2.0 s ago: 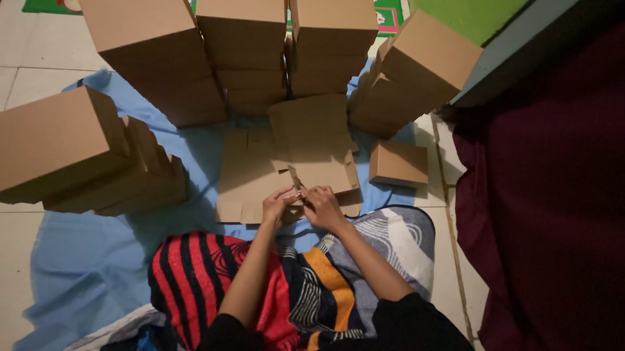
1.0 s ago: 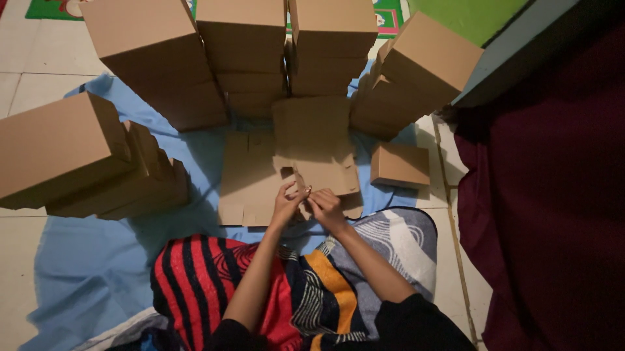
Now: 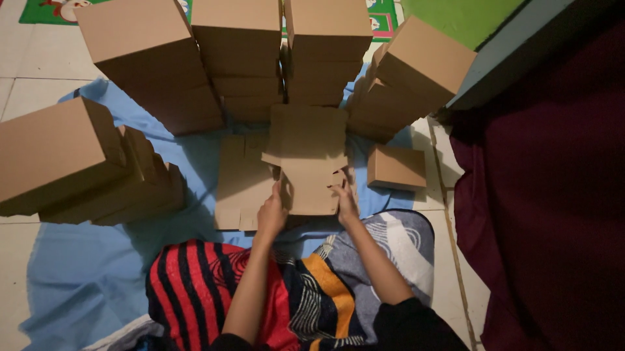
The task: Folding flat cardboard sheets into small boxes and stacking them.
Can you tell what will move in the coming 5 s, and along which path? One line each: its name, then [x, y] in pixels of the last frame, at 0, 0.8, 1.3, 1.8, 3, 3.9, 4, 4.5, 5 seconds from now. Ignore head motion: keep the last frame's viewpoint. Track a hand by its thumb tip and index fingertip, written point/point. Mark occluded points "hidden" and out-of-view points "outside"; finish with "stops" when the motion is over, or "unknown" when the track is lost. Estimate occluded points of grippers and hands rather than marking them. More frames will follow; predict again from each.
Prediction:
brown cardboard folding box: [310, 166] [280, 183] [305, 168] [302, 174] [301, 174] [301, 175] [300, 175] [313, 174] [318, 175]
left hand: [283, 211]/[279, 182] [312, 174]/[302, 152] [320, 192]/[321, 179] [314, 195]/[318, 188] [319, 199]/[323, 191] [317, 199]/[320, 194] [319, 199]/[320, 195] [279, 187]/[264, 179] [287, 191]/[283, 184]
right hand: [330, 187]/[334, 174] [314, 217]/[309, 190] [329, 184]/[341, 185] [326, 188]/[327, 190] [325, 187]/[329, 185] [322, 186]/[325, 188] [320, 185]/[322, 187] [335, 186]/[339, 188] [339, 187]/[346, 188]

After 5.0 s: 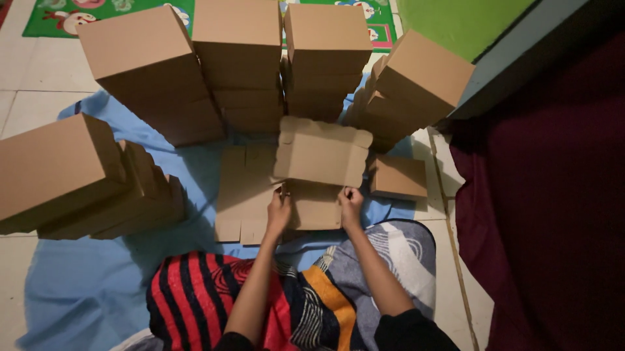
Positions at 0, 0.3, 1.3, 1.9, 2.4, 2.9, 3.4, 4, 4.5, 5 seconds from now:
brown cardboard folding box: [318, 182] [317, 180] [313, 191] [319, 184] [319, 182] [314, 183] [313, 183] [317, 188] [310, 184] [288, 198]
left hand: [288, 198]/[284, 191] [292, 195]/[288, 185] [288, 199]/[281, 187] [291, 201]/[292, 203] [298, 201]/[296, 201] [296, 202]/[295, 202] [294, 203]/[293, 202] [291, 204]/[289, 185] [279, 198]/[281, 182] [326, 211]/[309, 211]
right hand: [340, 194]/[347, 195] [325, 192]/[329, 179] [307, 175]/[315, 161] [306, 201]/[302, 196] [307, 201]/[307, 190] [305, 207]/[307, 193] [304, 212]/[297, 205] [355, 159]/[370, 154] [351, 158]/[349, 157] [319, 206]/[323, 198]

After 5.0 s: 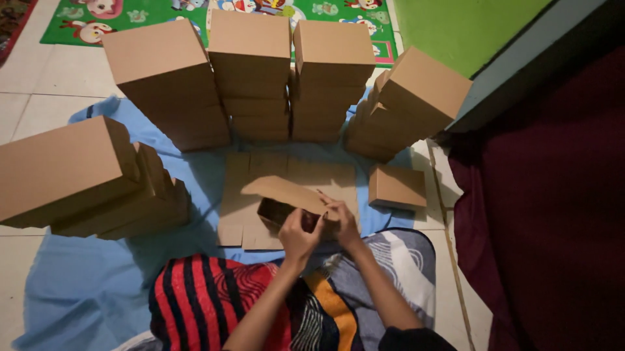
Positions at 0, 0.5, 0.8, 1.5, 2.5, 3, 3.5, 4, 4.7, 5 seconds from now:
brown cardboard folding box: [291, 205] [283, 198] [285, 196] [285, 197] [291, 197] [317, 204] [326, 200] [319, 195] [324, 197] [325, 199]
left hand: [327, 218]/[311, 218] [309, 215]/[309, 214] [310, 218]/[314, 213] [311, 218]/[314, 211] [320, 220]/[322, 209] [282, 198]/[276, 188] [292, 202]/[296, 196] [285, 196]/[289, 193] [297, 198]/[299, 196] [297, 200]/[299, 199]
right hand: [321, 213]/[324, 206] [330, 208]/[327, 207] [322, 211]/[319, 210] [323, 211]/[322, 209] [322, 212]/[329, 206] [356, 186]/[359, 178] [299, 202]/[304, 207] [318, 195]/[316, 188] [307, 199]/[306, 199] [308, 203]/[306, 202]

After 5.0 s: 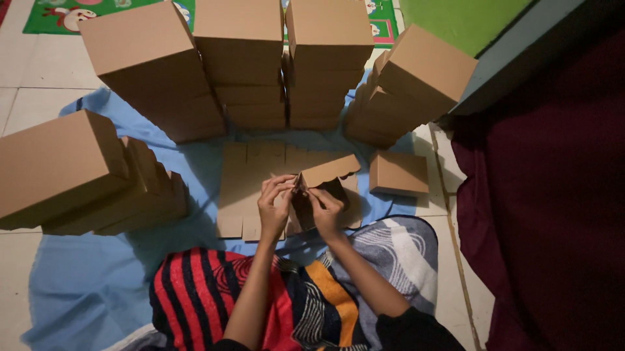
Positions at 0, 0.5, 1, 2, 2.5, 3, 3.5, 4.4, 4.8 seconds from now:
brown cardboard folding box: [323, 187] [322, 185] [322, 184] [317, 185] [317, 194] [312, 192] [308, 192] [302, 195] [305, 188]
left hand: [295, 189]/[296, 189] [302, 198]/[301, 194] [300, 193]/[299, 190] [301, 196]/[290, 188] [281, 191]/[283, 188] [278, 200]/[287, 173] [269, 195]/[272, 184] [282, 200]/[271, 197] [289, 191]/[274, 188]
right hand: [306, 192]/[304, 191] [304, 195]/[308, 186] [314, 196]/[315, 183] [318, 199]/[314, 191] [350, 187]/[345, 169] [346, 194]/[338, 178] [341, 194]/[342, 183] [333, 200]/[335, 192] [334, 196]/[337, 189]

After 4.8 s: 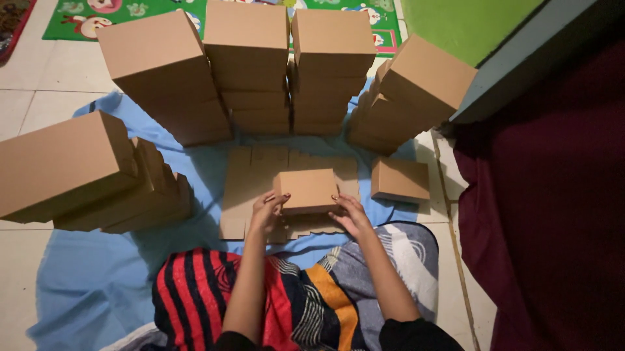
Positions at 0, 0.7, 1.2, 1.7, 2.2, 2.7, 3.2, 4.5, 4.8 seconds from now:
brown cardboard folding box: [308, 191] [308, 194] [308, 190] [311, 186] [393, 170] [420, 174] [423, 172] [417, 167] [417, 167]
left hand: [292, 194]/[277, 191] [290, 199]/[281, 197] [291, 197]/[277, 197] [298, 196]/[285, 190] [292, 193]/[292, 183] [255, 207]/[243, 194] [260, 213]/[233, 200] [265, 212]/[226, 198] [264, 210]/[226, 197]
right hand: [336, 199]/[339, 193] [338, 196]/[343, 191] [335, 196]/[344, 193] [331, 199]/[334, 199] [416, 186]/[422, 179] [439, 191]/[449, 199] [436, 187]/[448, 199] [366, 188]/[368, 188] [313, 244]/[314, 204]

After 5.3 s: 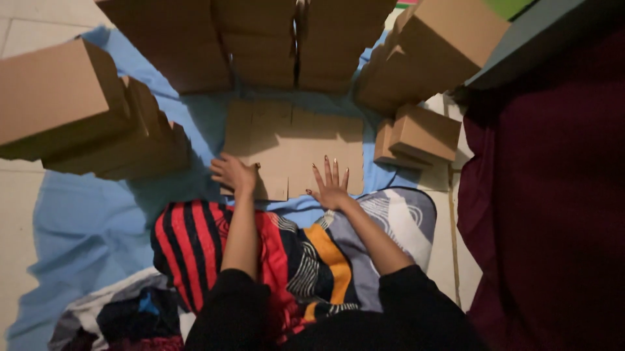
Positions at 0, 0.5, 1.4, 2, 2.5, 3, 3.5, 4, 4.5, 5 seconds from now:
flat die-cut cardboard sheet: [293, 153] [293, 153] [294, 151] [292, 150] [295, 151] [297, 148] [301, 140] [309, 138] [302, 132] [298, 149]
left hand: [252, 164]/[225, 155] [252, 166]/[222, 154] [250, 159]/[239, 145] [248, 157]/[238, 143] [263, 159]/[246, 145] [249, 151]/[242, 143] [282, 148]/[282, 139] [280, 147]/[278, 136] [264, 166]/[264, 152] [263, 201]/[260, 185]
right hand: [310, 189]/[315, 167] [307, 193]/[312, 165] [301, 192]/[315, 166] [301, 191]/[314, 165] [302, 191]/[317, 164] [302, 189]/[316, 162] [312, 188]/[315, 162] [331, 180]/[336, 168] [371, 178]/[375, 178] [378, 164]/[382, 151]

